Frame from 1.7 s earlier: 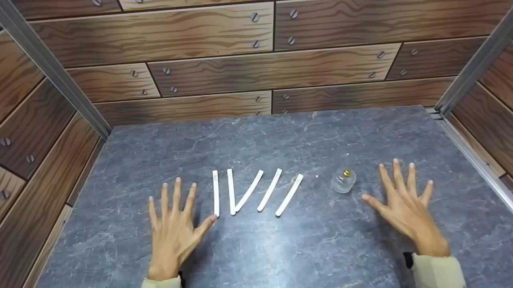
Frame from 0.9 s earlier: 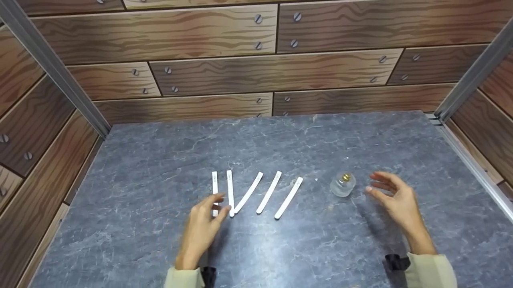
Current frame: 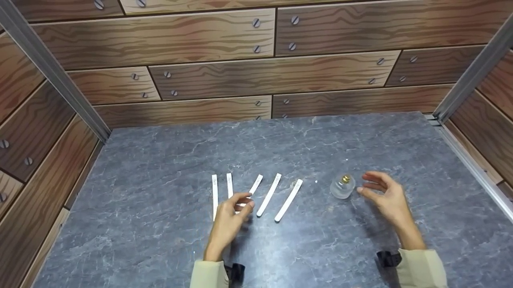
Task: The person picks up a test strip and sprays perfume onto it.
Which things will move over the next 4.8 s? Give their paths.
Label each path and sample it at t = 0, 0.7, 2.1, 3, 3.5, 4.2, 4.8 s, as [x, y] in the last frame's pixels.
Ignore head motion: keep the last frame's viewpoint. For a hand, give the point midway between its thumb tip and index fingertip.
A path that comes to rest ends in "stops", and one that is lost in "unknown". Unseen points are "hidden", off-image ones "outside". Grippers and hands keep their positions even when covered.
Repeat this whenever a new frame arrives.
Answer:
white paper test strip: [289, 201] [289, 201] [289, 201] [289, 200] [292, 200] [292, 195] [279, 187]
left hand: [261, 202] [275, 198] [287, 209] [285, 214] [284, 214] [284, 212] [282, 211]
right hand: [366, 183] [363, 181] [360, 181] [355, 182] [351, 182] [346, 185] [348, 178]

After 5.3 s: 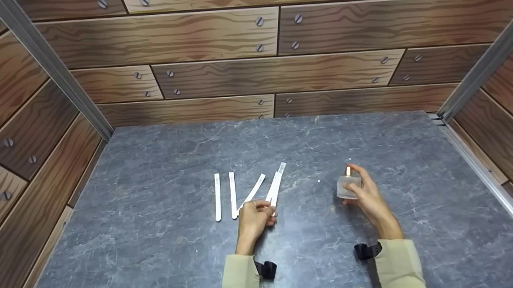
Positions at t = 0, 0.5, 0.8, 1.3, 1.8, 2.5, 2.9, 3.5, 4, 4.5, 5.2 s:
white paper test strip: [277, 187] [277, 190] [276, 193] [275, 195] [278, 195] [284, 197] [288, 197] stops
glass perfume bottle with gold sprayer: [348, 186] [349, 188] [345, 189] [344, 192] [338, 192] stops
left hand: [281, 209] [280, 212] [278, 210] [277, 213] [281, 211] [287, 210] [290, 212] stops
right hand: [351, 178] [343, 181] [342, 181] [338, 182] [333, 184] stops

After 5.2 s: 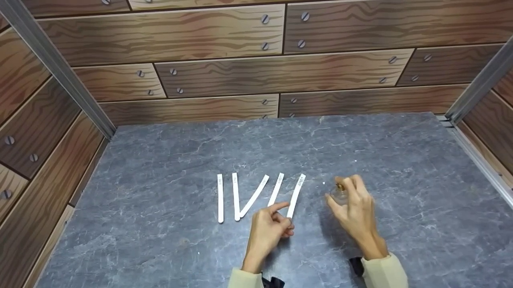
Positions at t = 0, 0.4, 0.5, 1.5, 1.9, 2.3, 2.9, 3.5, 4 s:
white paper test strip: [294, 199] [292, 195] [293, 193] [314, 174] [320, 171] [324, 168] stops
glass perfume bottle with gold sprayer: [341, 197] [346, 193] [347, 193] [358, 192] stops
left hand: [297, 213] [295, 210] [297, 208] [315, 193] [322, 188] [324, 186] [327, 184] [321, 183] [312, 187]
right hand: [336, 191] [340, 188] [342, 187] [351, 185] stops

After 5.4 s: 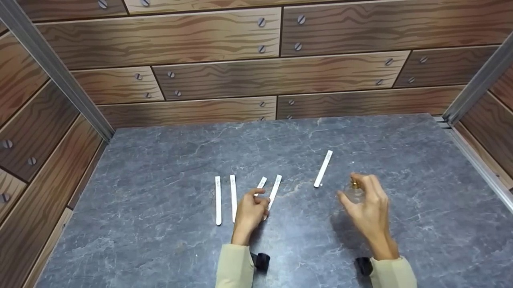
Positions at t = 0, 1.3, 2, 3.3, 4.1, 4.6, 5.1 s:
white paper test strip: [273, 197] [271, 198] [271, 195] [277, 197] [279, 208] stops
glass perfume bottle with gold sprayer: [356, 194] [355, 194] [356, 195] [354, 195] [348, 195] [343, 197] [337, 200]
left hand: [275, 198] [271, 208] [270, 209] [281, 211] [283, 219] [285, 220] [289, 220]
right hand: [349, 187] [348, 187] [349, 187] [346, 188] [341, 189] [337, 191] [332, 194]

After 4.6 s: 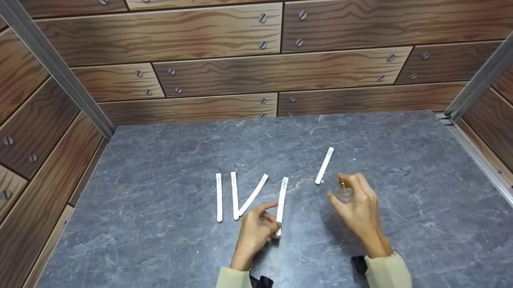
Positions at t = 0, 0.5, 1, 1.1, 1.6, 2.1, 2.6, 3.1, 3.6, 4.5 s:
white paper test strip: [281, 206] [284, 204] [287, 206] [287, 206] [288, 206] [289, 207] [289, 206] [290, 206] [291, 206] [294, 204]
glass perfume bottle with gold sprayer: [345, 194] [338, 196] [335, 199] [334, 198] [333, 199] [333, 198] [332, 198] [333, 199] [334, 199] [341, 196]
left hand: [286, 216] [290, 216] [291, 219] [291, 219] [292, 220] [293, 220] [293, 220] [293, 221] [294, 219] [298, 217]
right hand: [338, 188] [333, 191] [331, 194] [331, 193] [331, 195] [330, 194] [327, 193] [328, 194] [330, 194] [336, 188]

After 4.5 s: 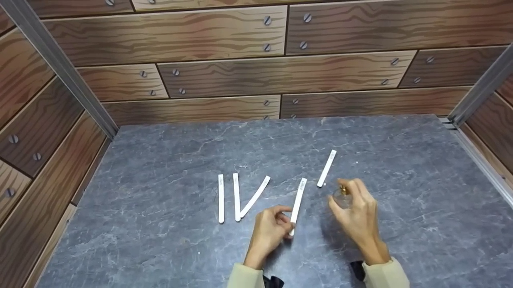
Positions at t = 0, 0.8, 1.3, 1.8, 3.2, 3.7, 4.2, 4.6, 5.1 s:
white paper test strip: [297, 206] [304, 194] [305, 185] [308, 177] [314, 166] stops
glass perfume bottle with gold sprayer: [343, 199] [350, 198] stops
left hand: [300, 220] [305, 208] [306, 198] [310, 194] [313, 184] [305, 185] [294, 190] [281, 190] [268, 193]

